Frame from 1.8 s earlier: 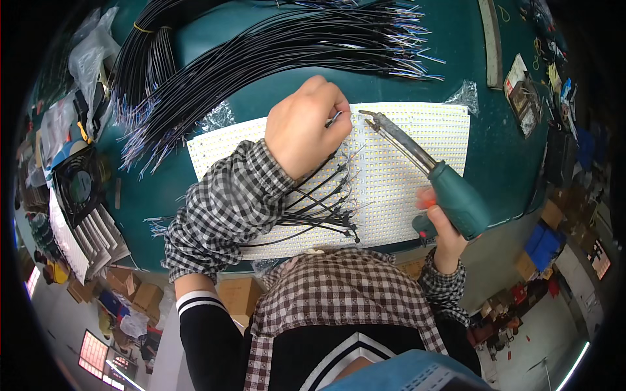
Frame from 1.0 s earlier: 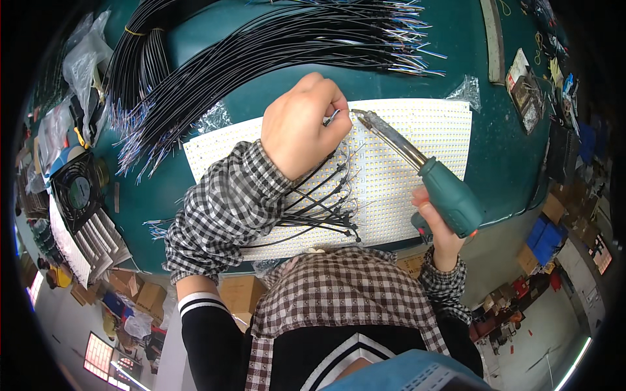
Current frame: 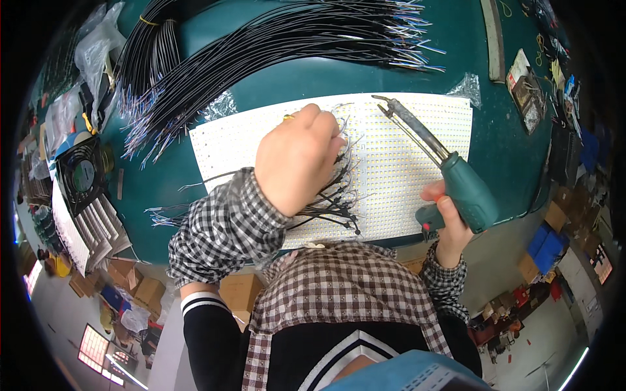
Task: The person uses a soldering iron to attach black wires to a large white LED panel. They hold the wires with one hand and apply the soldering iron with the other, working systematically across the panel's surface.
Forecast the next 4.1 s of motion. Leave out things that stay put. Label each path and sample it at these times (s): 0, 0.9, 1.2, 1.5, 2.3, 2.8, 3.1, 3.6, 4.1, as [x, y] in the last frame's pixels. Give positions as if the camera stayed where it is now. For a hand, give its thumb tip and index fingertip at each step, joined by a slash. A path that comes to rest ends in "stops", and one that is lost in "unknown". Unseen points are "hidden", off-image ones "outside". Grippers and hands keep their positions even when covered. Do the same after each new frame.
green-handled soldering iron: [453, 165] [449, 174] [442, 177] [435, 178] [438, 179] [449, 174] [456, 178] [459, 179] [449, 183]
black wire: [342, 132] [330, 116] [330, 118] [332, 119] [333, 119] [323, 119] stops
black wire: hidden hidden hidden hidden hidden hidden [344, 146] [329, 130] [329, 131]
left hand: [338, 143]/[330, 132] [343, 116]/[339, 112] [342, 117]/[339, 113] [344, 118]/[339, 115] [341, 116]/[338, 114] [340, 153]/[333, 142] [342, 158]/[340, 145] [342, 134]/[338, 128] [344, 130]/[340, 125]
right hand: [436, 195]/[438, 183] [431, 205]/[441, 177] [422, 210]/[434, 183] [414, 211]/[431, 181] [415, 211]/[433, 182] [430, 202]/[435, 191] [443, 209]/[439, 190] [449, 210]/[445, 189] [432, 213]/[440, 188]

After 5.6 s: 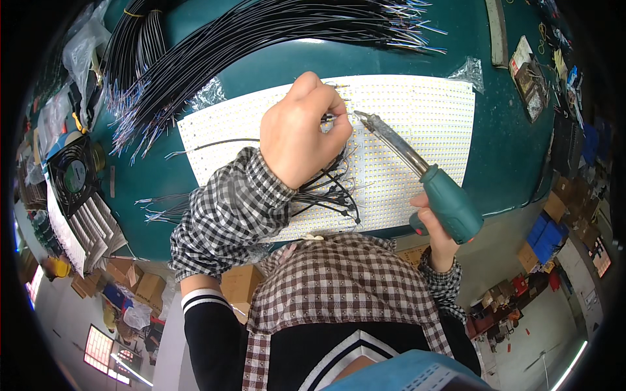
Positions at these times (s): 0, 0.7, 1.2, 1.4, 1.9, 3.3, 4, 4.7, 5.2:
green-handled soldering iron: [433, 178] [450, 173] [455, 177] [454, 176] [452, 179] [431, 186] [428, 187] [435, 188] [445, 182]
black wire: hidden hidden [332, 131] [324, 133] [319, 132] [332, 130] [335, 128] [336, 127] [320, 127]
left hand: [335, 115]/[333, 112] [341, 156]/[334, 145] [325, 131]/[328, 125] [328, 135]/[325, 130] [337, 128]/[335, 124] [337, 126]/[335, 125] [338, 126]/[336, 124] [338, 125]/[336, 123] [334, 168]/[326, 153]
right hand: [410, 210]/[431, 178] [435, 206]/[431, 192] [441, 208]/[435, 194] [441, 209]/[436, 191] [432, 209]/[440, 185] [410, 219]/[428, 187] [406, 220]/[426, 186] [411, 220]/[431, 187] [425, 210]/[428, 200]

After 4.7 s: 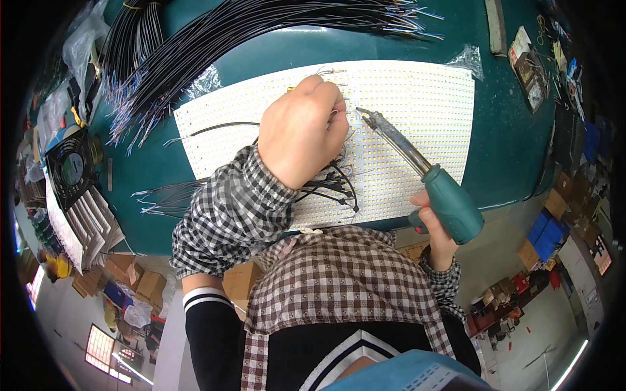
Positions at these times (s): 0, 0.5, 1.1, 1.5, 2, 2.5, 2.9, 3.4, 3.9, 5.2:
green-handled soldering iron: [435, 177] [445, 171] [446, 167] [433, 171] [428, 175] [424, 177] [419, 172] [427, 173] [436, 167] [438, 169]
black wire: [333, 113] [295, 83] stops
black wire: hidden hidden [314, 124] [318, 120] [322, 121] [326, 123] [321, 118] [320, 119] [301, 116] [301, 116]
left hand: [335, 112]/[333, 109] [332, 155]/[323, 140] [327, 123]/[324, 117] [331, 114]/[325, 114] [331, 116]/[326, 114] [330, 119]/[327, 114] [330, 114]/[324, 111] [331, 116]/[322, 111] [311, 147]/[305, 143] [323, 112]/[317, 109]
right hand: [412, 210]/[432, 177] [426, 199]/[428, 188] [431, 200]/[428, 182] [411, 203]/[424, 177] [405, 209]/[423, 176] [401, 208]/[421, 176] [397, 204]/[417, 172] [403, 205]/[424, 174] [419, 196]/[420, 182] [424, 198]/[423, 174]

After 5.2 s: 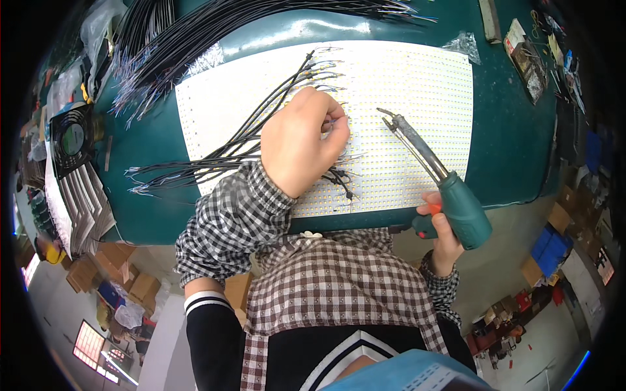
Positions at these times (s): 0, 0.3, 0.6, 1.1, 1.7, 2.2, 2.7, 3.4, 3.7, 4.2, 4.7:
green-handled soldering iron: [451, 184] [445, 185] [437, 185] [432, 183] [435, 185] [445, 182] [449, 182] [448, 183] [441, 184] [430, 186] [433, 186]
left hand: [339, 121]/[333, 117] [339, 120]/[334, 119] [338, 120]/[333, 116] [340, 120]/[334, 116] [340, 119]/[334, 117] [302, 158]/[305, 146] [331, 138]/[333, 126] [338, 120]/[332, 117] stops
right hand: [436, 213]/[435, 189] [432, 213]/[432, 190] [410, 219]/[432, 183] [406, 218]/[428, 182] [409, 220]/[432, 185] [430, 212]/[428, 197] [431, 213]/[428, 196] [432, 213]/[432, 189] [428, 213]/[426, 191] [405, 219]/[428, 183] [405, 220]/[427, 184]

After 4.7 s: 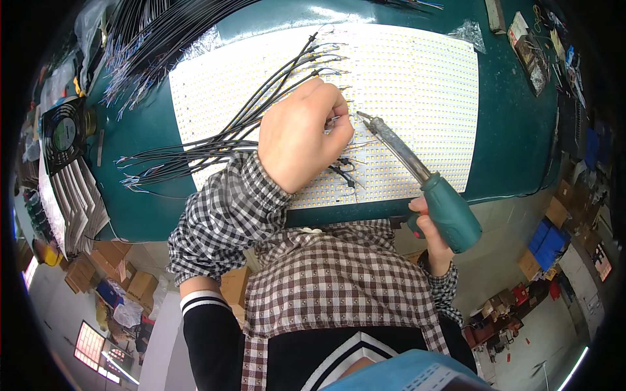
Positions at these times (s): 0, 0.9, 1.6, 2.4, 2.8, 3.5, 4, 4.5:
green-handled soldering iron: [434, 185] [446, 181] [449, 183] [433, 188] [430, 188] [429, 188] [436, 189] [445, 185]
left hand: [339, 118]/[335, 113] [336, 152]/[335, 133] [335, 123]/[330, 122] stops
right hand: [406, 219]/[429, 182] [431, 210]/[429, 193] [435, 211]/[433, 187] [406, 223]/[429, 187] [404, 221]/[426, 186] [403, 222]/[424, 187] [408, 222]/[429, 188] [430, 216]/[427, 194]

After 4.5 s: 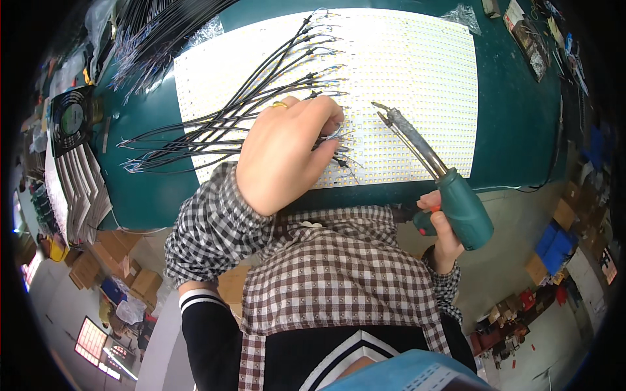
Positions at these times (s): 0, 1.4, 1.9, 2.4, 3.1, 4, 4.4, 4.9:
green-handled soldering iron: [450, 181] [449, 179] [449, 179] [449, 182] [448, 184] [439, 185] stops
black wire: [330, 137] [317, 121] [317, 116] [312, 114] [322, 117] [333, 115] stops
left hand: [332, 139]/[331, 121] [312, 128]/[311, 120] [323, 116]/[323, 107] [333, 116]/[330, 109] [336, 114]/[333, 109] [342, 114]/[339, 109] stops
right hand: [434, 212]/[432, 190] [432, 209]/[428, 191] [433, 209]/[429, 190] [434, 210]/[432, 186] [432, 213]/[430, 191] [413, 220]/[436, 184] stops

